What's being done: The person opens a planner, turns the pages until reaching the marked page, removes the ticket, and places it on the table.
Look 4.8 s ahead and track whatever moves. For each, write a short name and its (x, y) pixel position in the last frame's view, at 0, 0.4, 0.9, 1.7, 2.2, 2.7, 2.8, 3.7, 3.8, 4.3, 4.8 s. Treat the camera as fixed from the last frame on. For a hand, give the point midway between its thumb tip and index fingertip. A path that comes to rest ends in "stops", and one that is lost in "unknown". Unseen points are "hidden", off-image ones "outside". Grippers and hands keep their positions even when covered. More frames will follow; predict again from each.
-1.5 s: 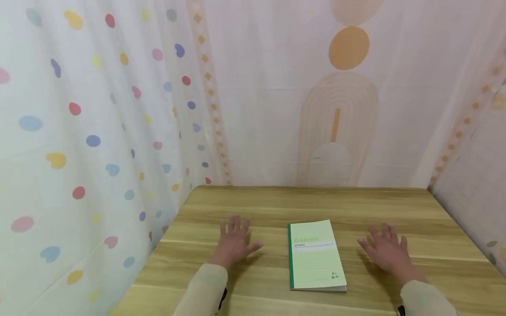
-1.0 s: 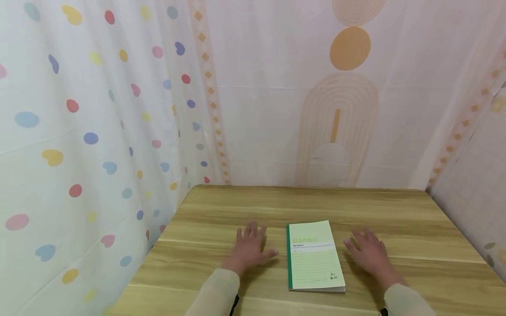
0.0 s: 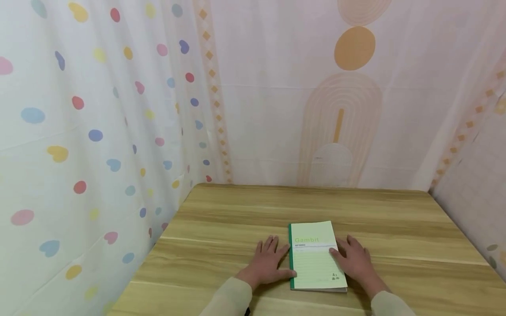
green notebook planner: (316, 255) (316, 255) (315, 253) (311, 254) (309, 259) (305, 258) (304, 258) (291, 253) stops
right hand: (321, 241) (320, 240) (318, 234) (305, 219) (293, 219) (279, 225) (282, 227) unknown

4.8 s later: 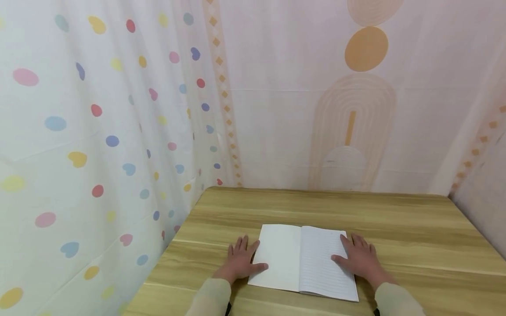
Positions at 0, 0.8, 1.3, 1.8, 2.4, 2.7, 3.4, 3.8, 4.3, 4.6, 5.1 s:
right hand: (323, 244) (321, 246) (321, 237) (320, 221) (279, 247) (277, 265) (307, 248) (323, 240) stops

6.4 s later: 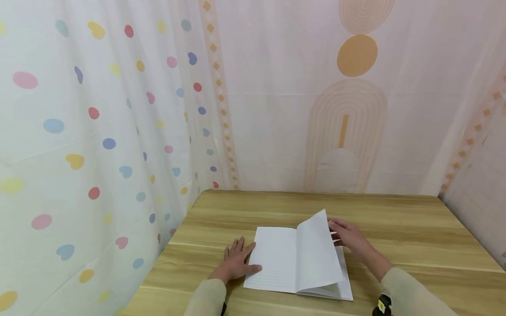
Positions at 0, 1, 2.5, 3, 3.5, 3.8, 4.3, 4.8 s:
yellow paper ticket: hidden (319, 247) (318, 261) (319, 260) (326, 258) (334, 249) (373, 247) (397, 255)
right hand: (314, 221) (273, 270) (316, 240) (316, 244) (321, 242) (332, 235) (370, 229) (397, 232)

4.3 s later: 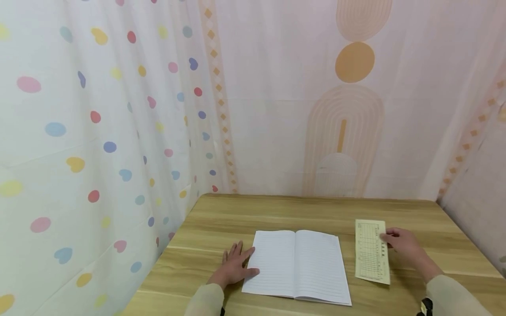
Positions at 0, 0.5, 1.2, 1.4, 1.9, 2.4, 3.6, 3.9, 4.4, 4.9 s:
green notebook planner: (296, 264) (296, 264) (296, 264) (296, 264) (296, 264) (296, 264) (295, 263) (295, 262) (296, 262) (307, 263)
yellow paper ticket: (372, 251) (395, 259) stops
right hand: (368, 233) (395, 236) (381, 235) (370, 230) (340, 232) (320, 246) (323, 259) (323, 260) (324, 260) (329, 250)

